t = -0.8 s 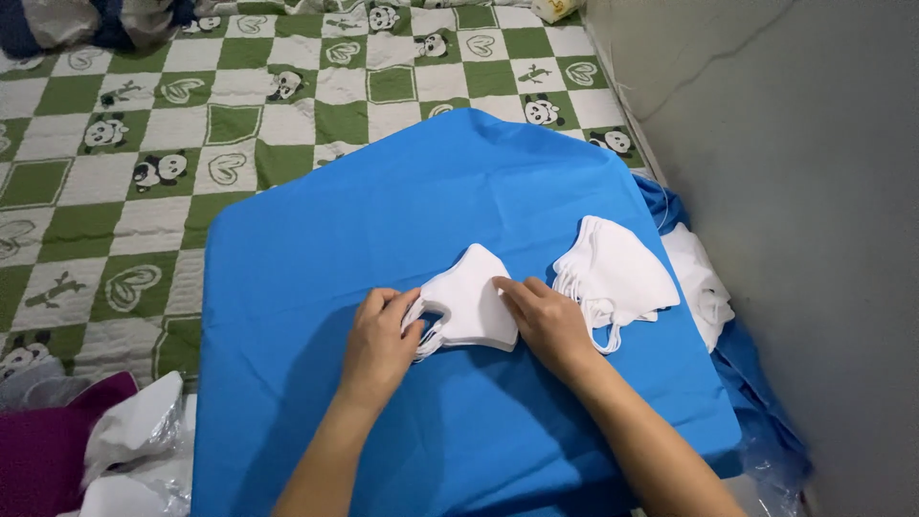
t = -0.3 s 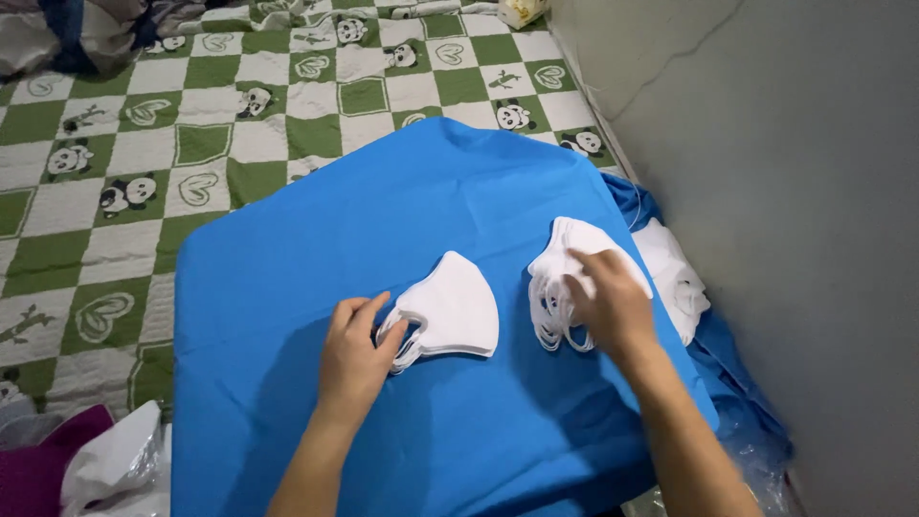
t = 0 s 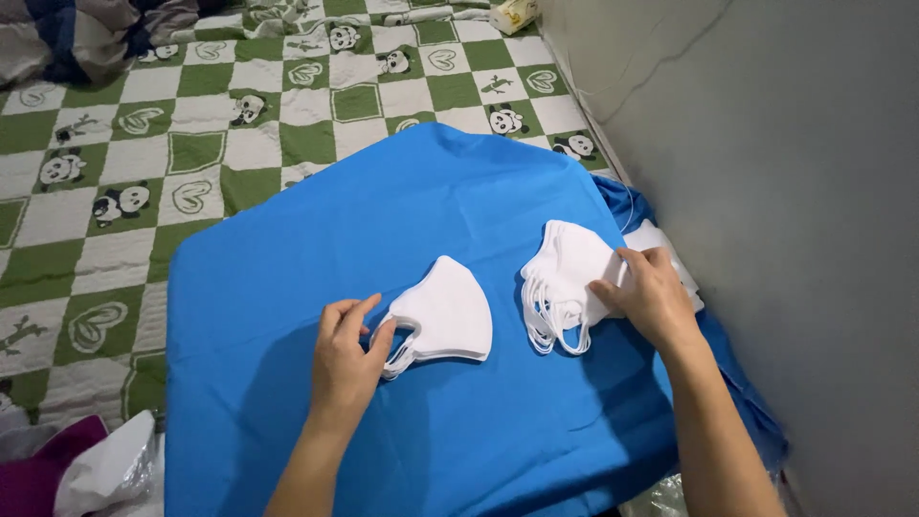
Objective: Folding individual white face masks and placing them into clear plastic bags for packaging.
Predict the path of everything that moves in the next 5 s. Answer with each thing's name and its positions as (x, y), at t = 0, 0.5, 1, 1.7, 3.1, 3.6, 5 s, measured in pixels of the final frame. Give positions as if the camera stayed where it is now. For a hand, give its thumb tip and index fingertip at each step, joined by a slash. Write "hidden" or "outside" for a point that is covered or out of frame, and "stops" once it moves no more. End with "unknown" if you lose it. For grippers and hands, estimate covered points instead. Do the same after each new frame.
white face mask: (579, 269) (579, 277) (458, 333) (436, 313) (440, 310) hidden hidden
white face mask: hidden hidden (566, 272) (566, 272) (571, 274) (444, 294) (445, 309)
left hand: (391, 323)/(377, 300) (397, 322)/(385, 291) (444, 376)/(417, 290) (396, 340)/(384, 307) (403, 327)/(388, 291) (399, 334)/(383, 288) (390, 326)/(376, 297)
right hand: (591, 285)/(620, 254) (618, 273)/(621, 267) (518, 316)/(509, 295) (482, 303)/(467, 286) (623, 278)/(625, 274) (497, 302)/(489, 266) (592, 279)/(607, 242)

